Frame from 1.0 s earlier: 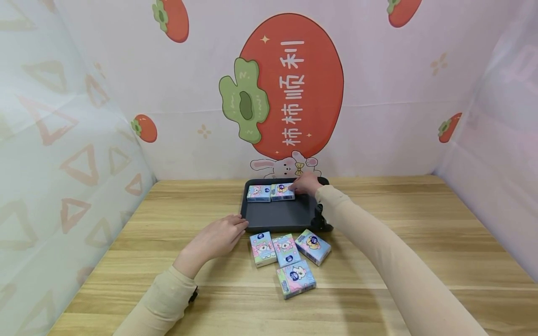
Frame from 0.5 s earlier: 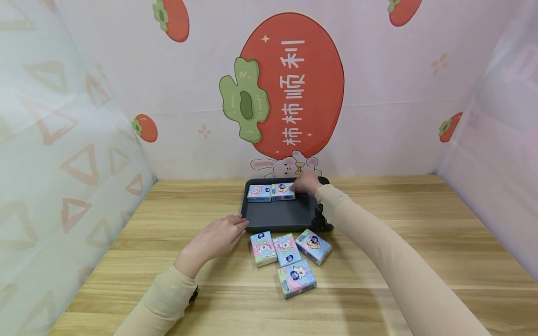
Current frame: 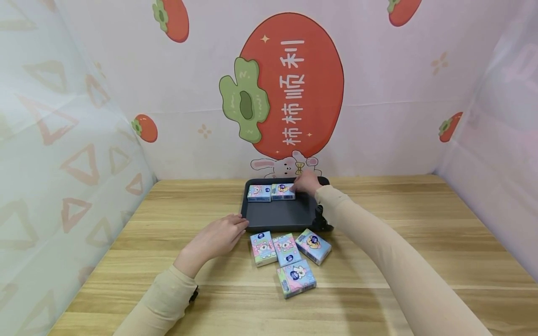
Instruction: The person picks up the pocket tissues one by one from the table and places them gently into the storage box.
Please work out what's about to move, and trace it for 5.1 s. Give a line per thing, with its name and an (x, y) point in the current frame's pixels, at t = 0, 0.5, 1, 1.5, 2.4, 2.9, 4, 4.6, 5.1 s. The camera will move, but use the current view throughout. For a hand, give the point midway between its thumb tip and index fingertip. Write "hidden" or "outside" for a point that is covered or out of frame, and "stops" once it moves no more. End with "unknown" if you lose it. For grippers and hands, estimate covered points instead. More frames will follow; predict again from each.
right hand: (288, 190) (288, 188) (293, 188) (298, 187) (311, 193) (317, 201) (317, 227) (318, 239) (317, 247)

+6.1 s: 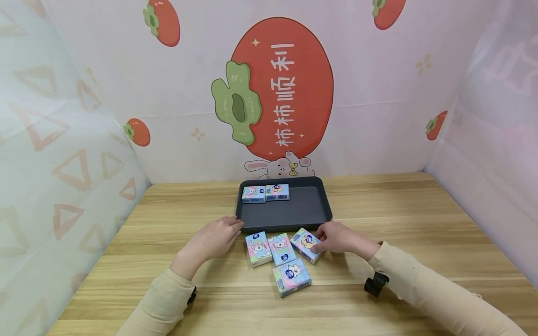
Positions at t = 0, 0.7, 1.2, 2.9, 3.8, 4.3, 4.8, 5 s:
blue tissue pack with orange cartoon: (308, 245) (307, 244) (307, 244) (313, 240) (314, 227) (312, 217) (311, 207) (311, 202)
right hand: (311, 247) (311, 246) (311, 248) (315, 236) (316, 222) (315, 212) (313, 201) (313, 197)

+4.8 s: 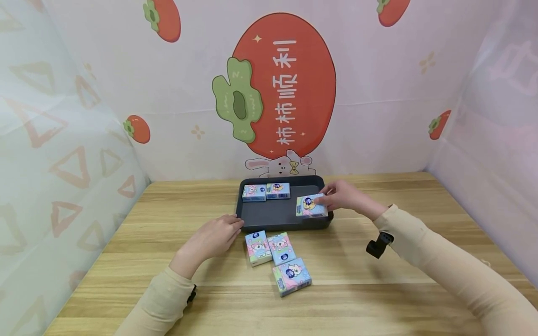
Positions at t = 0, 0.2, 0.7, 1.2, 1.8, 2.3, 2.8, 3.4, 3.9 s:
blue tissue pack with orange cartoon: (312, 206) (312, 202) (309, 194) (307, 191) (306, 190) (304, 190) stops
right hand: (314, 201) (314, 197) (312, 189) (310, 186) (308, 186) stops

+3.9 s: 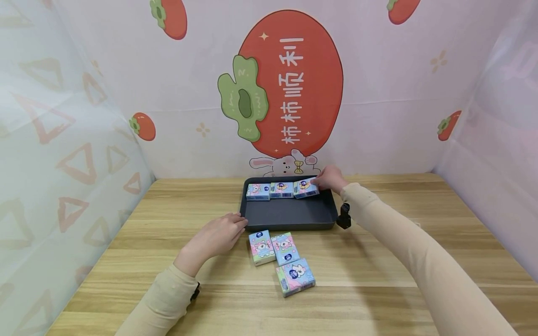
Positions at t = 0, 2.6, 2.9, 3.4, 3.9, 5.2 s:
right hand: (310, 184) (310, 186) (310, 187) (311, 187) (311, 181) (301, 208)

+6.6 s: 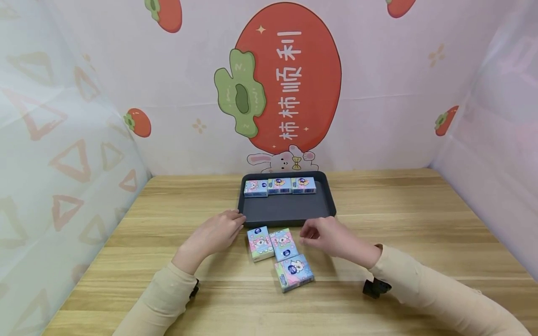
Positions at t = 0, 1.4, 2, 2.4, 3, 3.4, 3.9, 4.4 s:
blue tissue pack with white cartoon: (294, 273) (295, 274) (297, 273) (300, 273) (303, 268) (305, 263) (302, 250) (298, 235)
right hand: (298, 243) (300, 269) (300, 271) (304, 270) (309, 266) (310, 260) (308, 247) (304, 233)

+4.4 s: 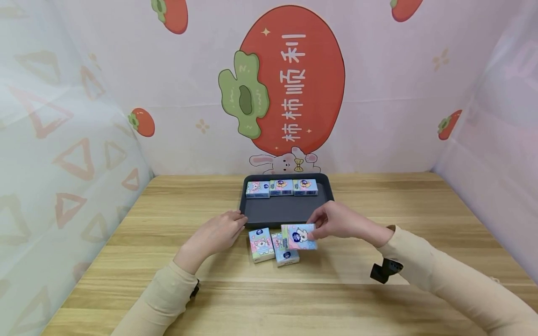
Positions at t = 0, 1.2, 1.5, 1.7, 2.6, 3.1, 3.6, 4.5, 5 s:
blue tissue pack with white cartoon: (299, 237) (289, 207) (288, 204) (287, 202) (281, 200) (278, 201) (276, 202) (270, 202) (265, 202)
right hand: (306, 235) (294, 205) (292, 200) (291, 197) (284, 195) (281, 196) (281, 198) (275, 197) (270, 198)

